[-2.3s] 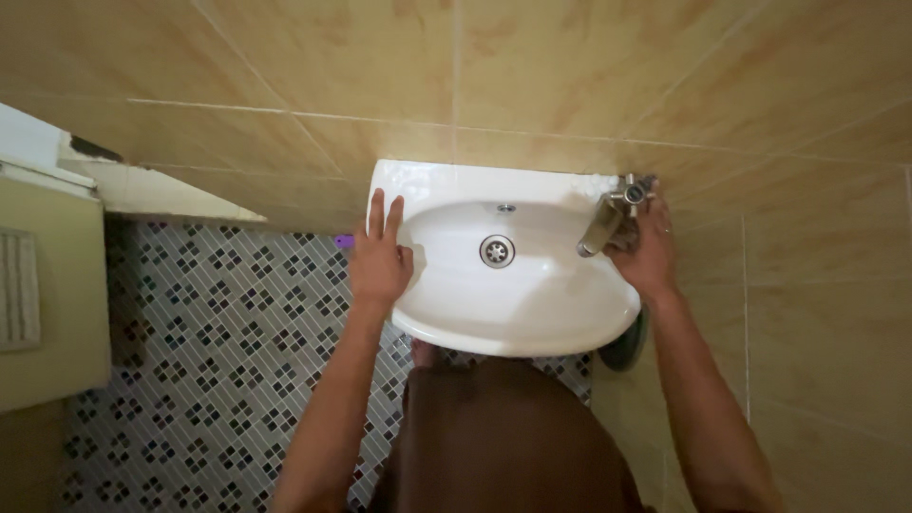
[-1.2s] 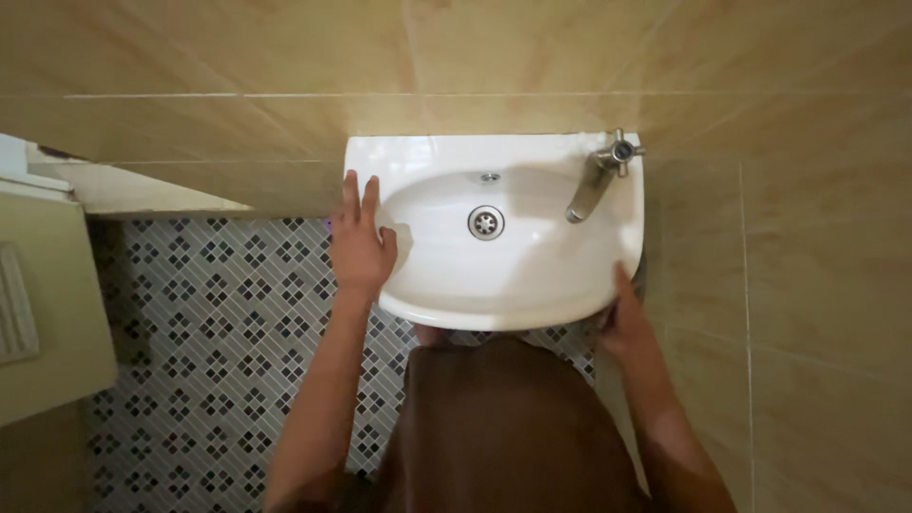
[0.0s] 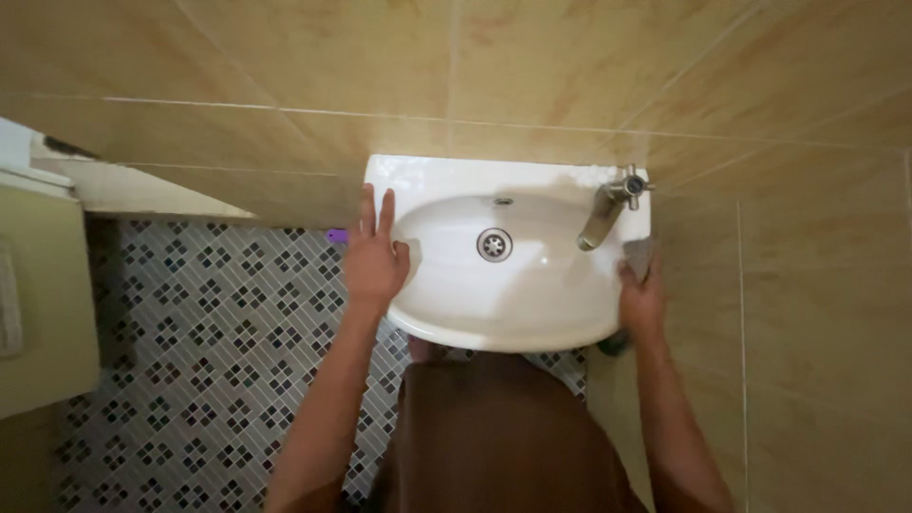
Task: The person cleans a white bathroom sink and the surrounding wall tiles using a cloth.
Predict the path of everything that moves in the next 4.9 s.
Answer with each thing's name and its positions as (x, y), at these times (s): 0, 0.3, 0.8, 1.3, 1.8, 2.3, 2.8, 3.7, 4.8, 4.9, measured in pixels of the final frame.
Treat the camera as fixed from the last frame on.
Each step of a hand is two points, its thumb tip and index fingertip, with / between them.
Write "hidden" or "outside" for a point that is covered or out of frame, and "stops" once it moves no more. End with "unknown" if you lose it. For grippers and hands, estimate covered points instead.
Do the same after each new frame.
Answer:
grey-brown checked cloth: (637, 256) (627, 221) (631, 234) (625, 230) (632, 223) (633, 204) (631, 217) stops
right hand: (624, 265)/(652, 247) (619, 225)/(643, 195) (619, 249)/(642, 213) (620, 279)/(618, 232) (635, 252)/(634, 210) (625, 234)/(616, 206) (627, 246)/(615, 217) (633, 242)/(635, 203) (631, 245)/(622, 211) (636, 244)/(626, 200)

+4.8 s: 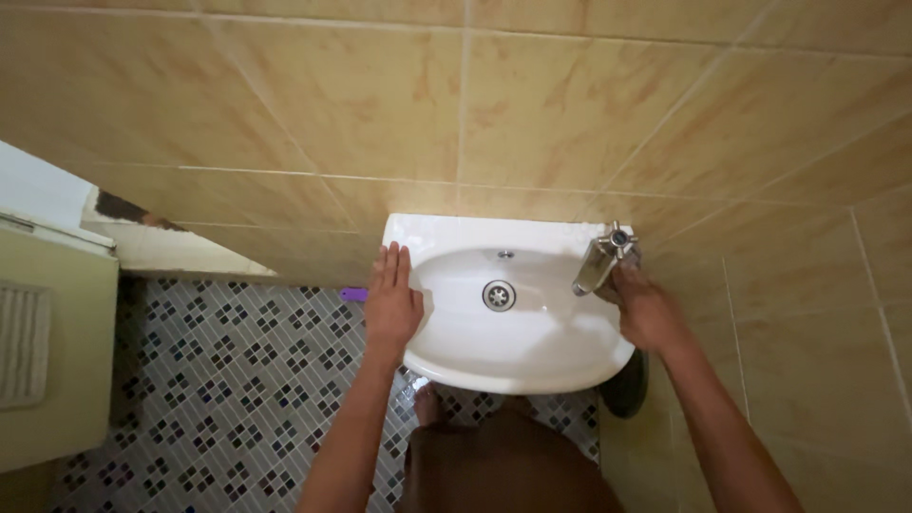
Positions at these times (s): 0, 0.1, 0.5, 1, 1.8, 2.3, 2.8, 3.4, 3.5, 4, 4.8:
grey-brown checked cloth: (617, 276) (617, 274) (611, 304) (517, 353) (447, 365) (525, 348) (569, 328) (538, 338) (574, 320) (479, 360) (584, 339)
right hand: (624, 298)/(613, 268) (629, 298)/(615, 259) (607, 326)/(628, 282) (511, 390)/(488, 377) (427, 406)/(424, 352) (487, 371)/(480, 356) (539, 355)/(533, 344) (514, 360)/(506, 342) (536, 344)/(543, 327) (466, 377)/(448, 343) (552, 366)/(547, 345)

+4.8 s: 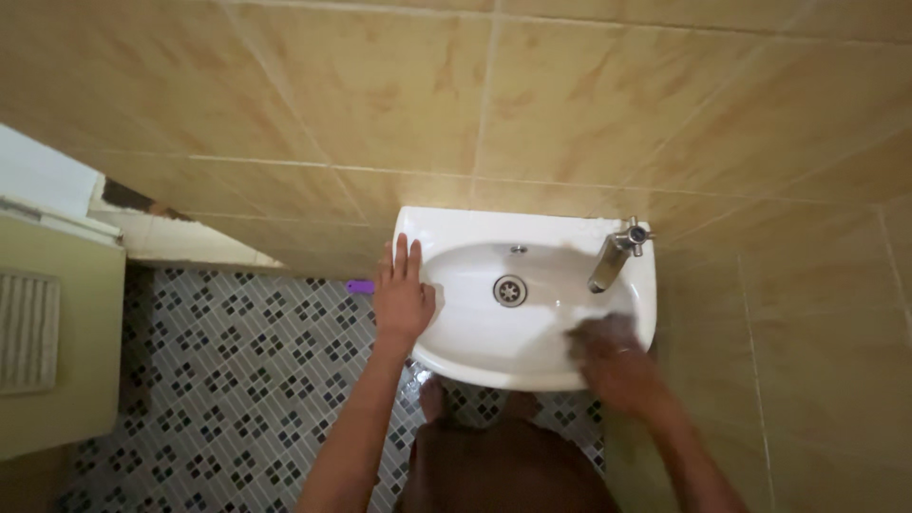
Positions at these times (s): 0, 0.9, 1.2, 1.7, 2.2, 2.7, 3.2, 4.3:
grey-brown checked cloth: (601, 338) (596, 351) (523, 355) (524, 321) (519, 330) (439, 301) (523, 355) (507, 319)
left hand: (423, 286)/(413, 242) (423, 295)/(410, 251) (460, 332)/(457, 313) (458, 318)/(475, 341) (523, 372)/(519, 324) (453, 328)/(454, 308) (570, 384)/(546, 360) (544, 351)/(543, 344)
right hand: (568, 365)/(563, 342) (580, 381)/(572, 359) (524, 382)/(519, 370) (581, 317)/(546, 303) (562, 329)/(528, 310) (523, 354)/(518, 337) (561, 350)/(564, 333) (557, 336)/(562, 335)

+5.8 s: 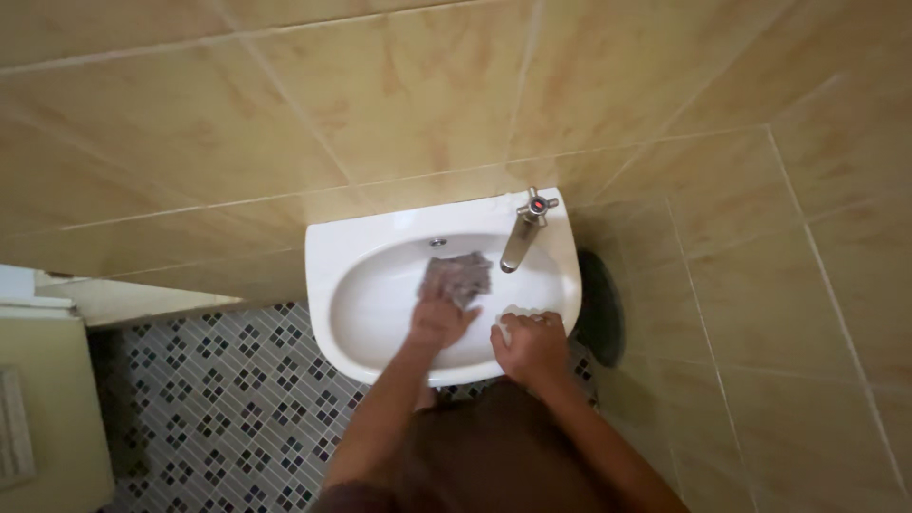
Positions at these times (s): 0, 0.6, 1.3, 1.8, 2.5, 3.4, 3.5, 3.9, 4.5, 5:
grey-brown checked cloth: (457, 279) (455, 287) (455, 356) (380, 334) (351, 365) (327, 265) (333, 284) (330, 301) (327, 297) (317, 306)
left hand: (480, 312)/(471, 291) (469, 301)/(485, 282) (500, 396)/(465, 406) (419, 367)/(405, 339) (391, 411)/(356, 367) (322, 273)/(308, 261) (332, 290)/(296, 272) (343, 326)/(297, 299) (337, 323)/(291, 296) (346, 337)/(302, 300)
right hand: (494, 328)/(501, 324) (501, 331)/(508, 324) (497, 332)/(505, 328) (498, 335)/(505, 332) (500, 335)/(504, 329) (503, 331)/(508, 322) (506, 333)/(511, 323) (475, 265)/(488, 238) (477, 213)/(495, 205) (370, 240)/(383, 225)

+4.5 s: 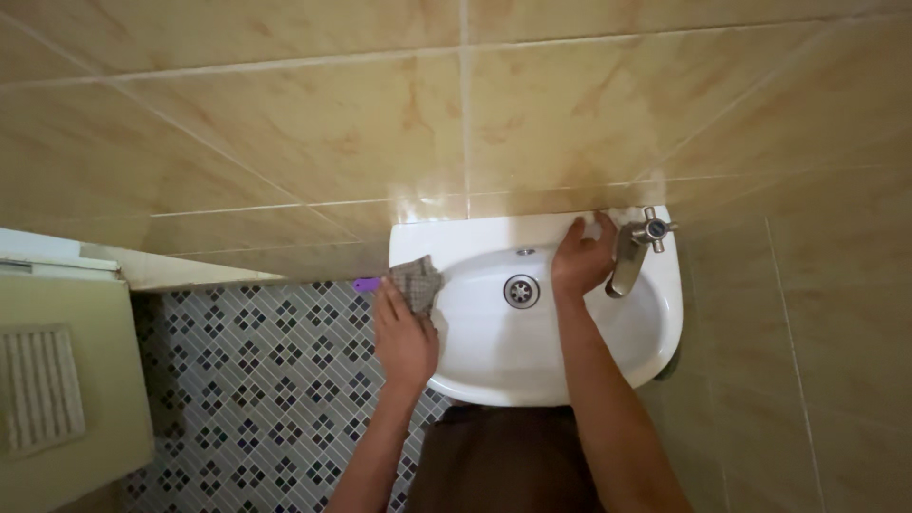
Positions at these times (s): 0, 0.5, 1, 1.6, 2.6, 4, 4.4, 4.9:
grey-brown checked cloth: (415, 286) (410, 297) (408, 326) (407, 311) (408, 308) (405, 307) (407, 307) (411, 320)
left hand: (422, 315)/(380, 281) (435, 333)/(397, 289) (441, 359)/(419, 315) (441, 347)/(417, 297) (439, 344)/(416, 296) (440, 347)/(417, 294) (443, 348)/(417, 296) (432, 340)/(398, 305)
right hand: (579, 219)/(601, 213) (468, 233)/(484, 219) (398, 242)/(410, 228) (547, 256)/(562, 249) (599, 231)/(619, 232) (585, 234)/(609, 231) (596, 221)/(623, 218) (593, 221)/(610, 221)

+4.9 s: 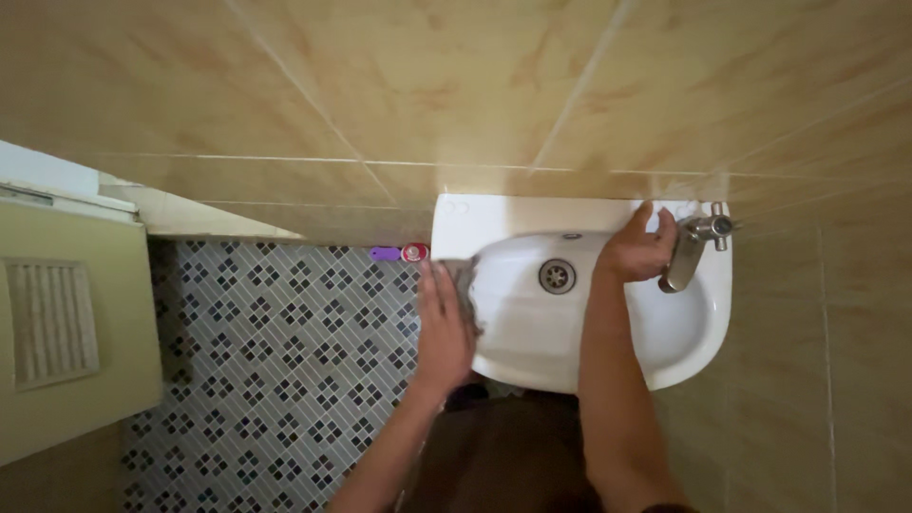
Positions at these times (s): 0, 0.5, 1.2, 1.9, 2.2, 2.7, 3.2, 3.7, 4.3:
grey-brown checked cloth: (453, 288) (464, 317) (446, 272) (454, 255) (450, 276) (447, 267) (529, 372) (669, 333) (623, 360)
left hand: (472, 311)/(443, 271) (480, 343)/(455, 294) (471, 305)/(454, 256) (471, 278)/(429, 239) (456, 309)/(419, 267) (457, 293)/(414, 253) (566, 404)/(533, 354) (689, 371)/(692, 326) (630, 385)/(638, 350)
right hand: (645, 208)/(661, 210) (495, 214)/(506, 200) (500, 224)/(508, 203) (631, 269)/(664, 247) (660, 290)/(658, 284) (668, 306)/(676, 294) (698, 321)/(697, 307) (724, 316)/(721, 303) (697, 312)/(702, 295)

